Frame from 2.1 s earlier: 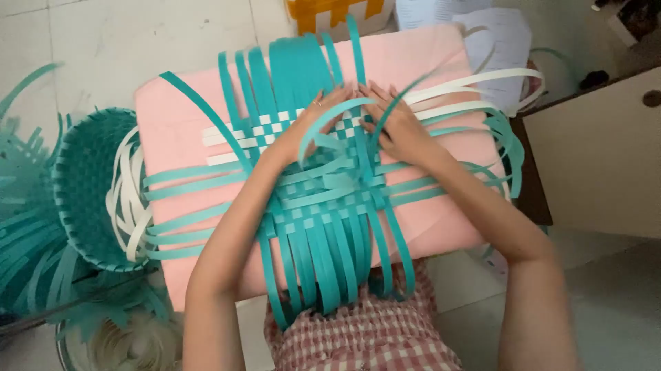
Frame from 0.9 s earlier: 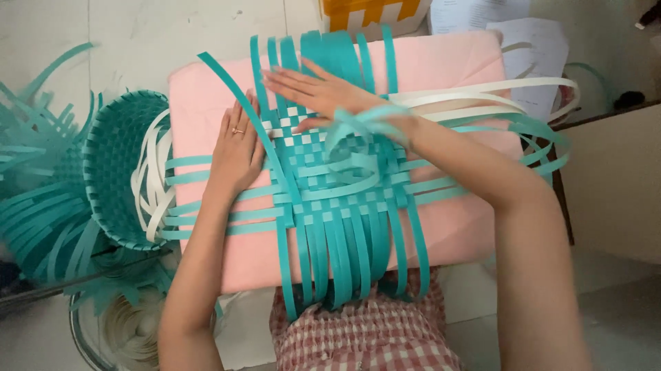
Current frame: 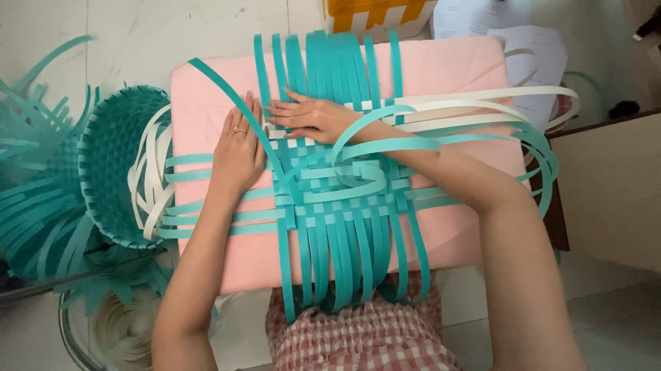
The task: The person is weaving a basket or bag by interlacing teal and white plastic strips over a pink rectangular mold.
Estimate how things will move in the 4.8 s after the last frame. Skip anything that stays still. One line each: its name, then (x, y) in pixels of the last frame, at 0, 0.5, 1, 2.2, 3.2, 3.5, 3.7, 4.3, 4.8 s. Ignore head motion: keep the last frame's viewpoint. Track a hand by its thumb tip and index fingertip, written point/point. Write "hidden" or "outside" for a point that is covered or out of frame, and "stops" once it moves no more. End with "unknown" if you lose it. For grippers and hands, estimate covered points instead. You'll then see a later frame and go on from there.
teal and white woven strip panel: (337, 168) (335, 165) (338, 171) (334, 176) (347, 198) (358, 205) (355, 205) (339, 179) (338, 183)
left hand: (266, 131)/(260, 99) (266, 136)/(260, 101) (279, 150)/(261, 109) (254, 120)/(231, 58) (367, 156)/(380, 128) (364, 152)/(373, 129) (364, 151)/(372, 127) (356, 140)/(368, 110) (366, 143)/(377, 111)
right hand: (289, 134)/(268, 120) (368, 67)/(371, 31) (362, 74)/(355, 48) (374, 97)/(378, 58) (438, 297)/(436, 294) (434, 290)/(437, 290) (433, 293)/(439, 295) (443, 302)/(443, 293) (403, 151)/(400, 111)

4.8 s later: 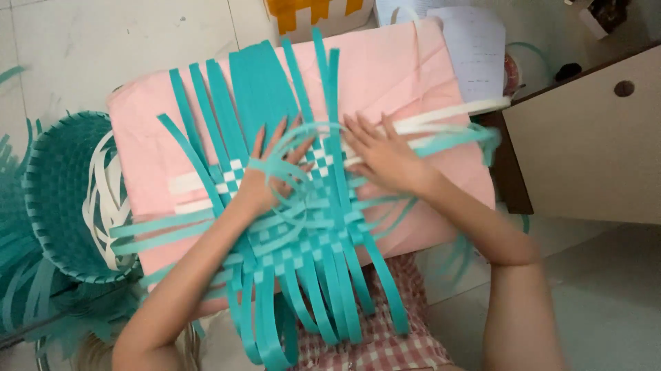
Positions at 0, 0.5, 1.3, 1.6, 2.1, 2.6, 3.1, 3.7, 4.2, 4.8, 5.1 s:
teal and white woven strip panel: (289, 211) (284, 208) (292, 213) (292, 210) (286, 189) (284, 166) (279, 171) (287, 165) (285, 171) (293, 166) (292, 166)
left hand: (312, 167)/(318, 135) (312, 146)/(313, 116) (319, 163)/(323, 127) (320, 160)/(324, 124) (306, 136)/(306, 102) (315, 125)/(319, 79) (336, 136)/(335, 89) (250, 135)/(229, 86) (292, 233)/(286, 192) (323, 297)/(344, 276) (310, 312)/(328, 293)
right hand: (352, 169)/(343, 130) (350, 126)/(333, 88) (342, 139)/(328, 110) (342, 140)/(325, 110) (361, 95)/(346, 58) (353, 142)/(350, 101) (368, 212)/(353, 182) (369, 217)/(356, 183) (352, 238)/(341, 199) (355, 241)/(334, 215) (352, 292)/(318, 272)

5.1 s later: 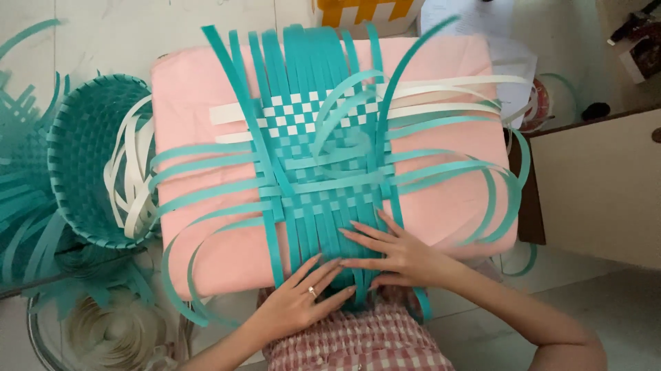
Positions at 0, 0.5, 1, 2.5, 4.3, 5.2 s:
left hand: (331, 301)/(353, 283) (347, 307)/(363, 280) (338, 276)/(349, 235) (73, 236)/(23, 191) outside (216, 48)/(217, 34)
right hand: (373, 286)/(344, 261) (371, 281)/(356, 268) (369, 275)/(344, 268) (334, 120)/(355, 62) (351, 71)/(423, 2) unknown

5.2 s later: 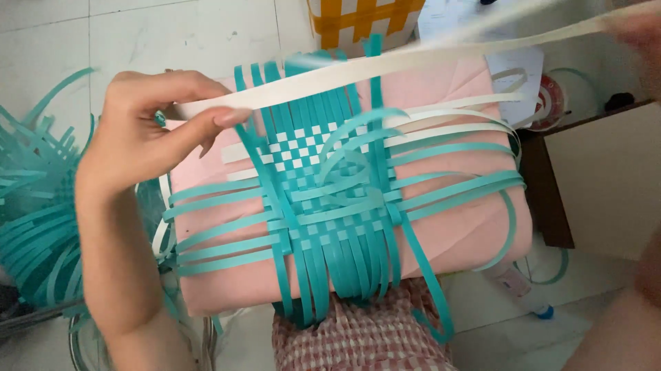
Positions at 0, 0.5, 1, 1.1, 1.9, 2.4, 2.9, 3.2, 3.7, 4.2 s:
long white plastic strip: (413, 57) (446, 71) (443, 48) (445, 41) (433, 59) (433, 58) (312, 32) (304, 58) (342, 79) (318, 49)
left hand: (233, 120)/(233, 110) (296, 101)/(297, 95) (173, 76)/(165, 67) (192, 91)/(198, 91) (253, 135)/(253, 134) (241, 142)/(244, 98) (189, 101)/(197, 106) (203, 106)/(211, 116) (229, 122)/(231, 131) (260, 123)/(265, 109)

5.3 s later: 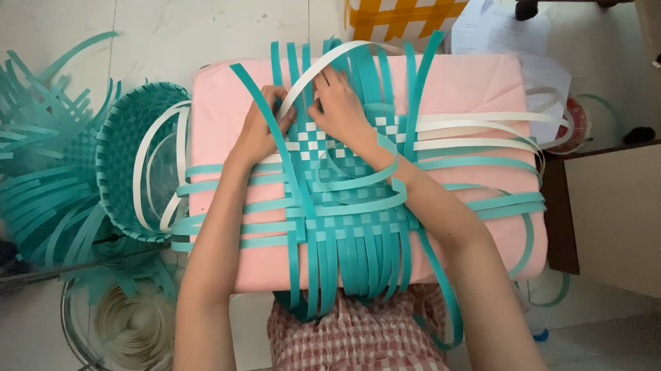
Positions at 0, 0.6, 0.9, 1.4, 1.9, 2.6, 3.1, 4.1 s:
left hand: (293, 111)/(288, 100) (288, 116)/(286, 108) (289, 104)/(291, 78) (301, 118)/(297, 94) (300, 117)/(297, 94) (302, 118)/(298, 93) (289, 121)/(289, 95) (288, 125)/(289, 103)
right hand: (317, 103)/(313, 78) (313, 105)/(324, 96) (313, 104)/(315, 97) (316, 96)/(307, 80) (323, 91)/(316, 83) (353, 0)/outside outside outside

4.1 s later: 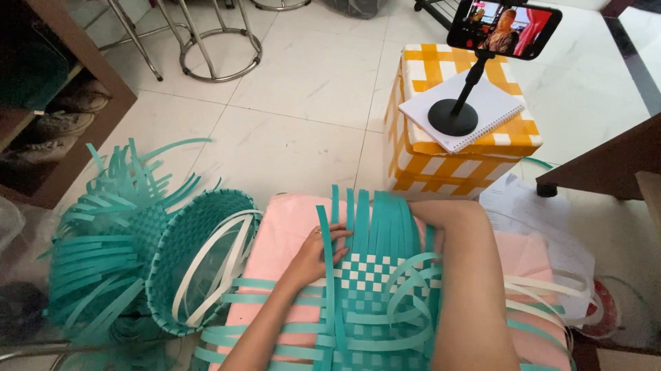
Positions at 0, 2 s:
right hand: (407, 180)/(406, 170) (401, 201)/(402, 194)

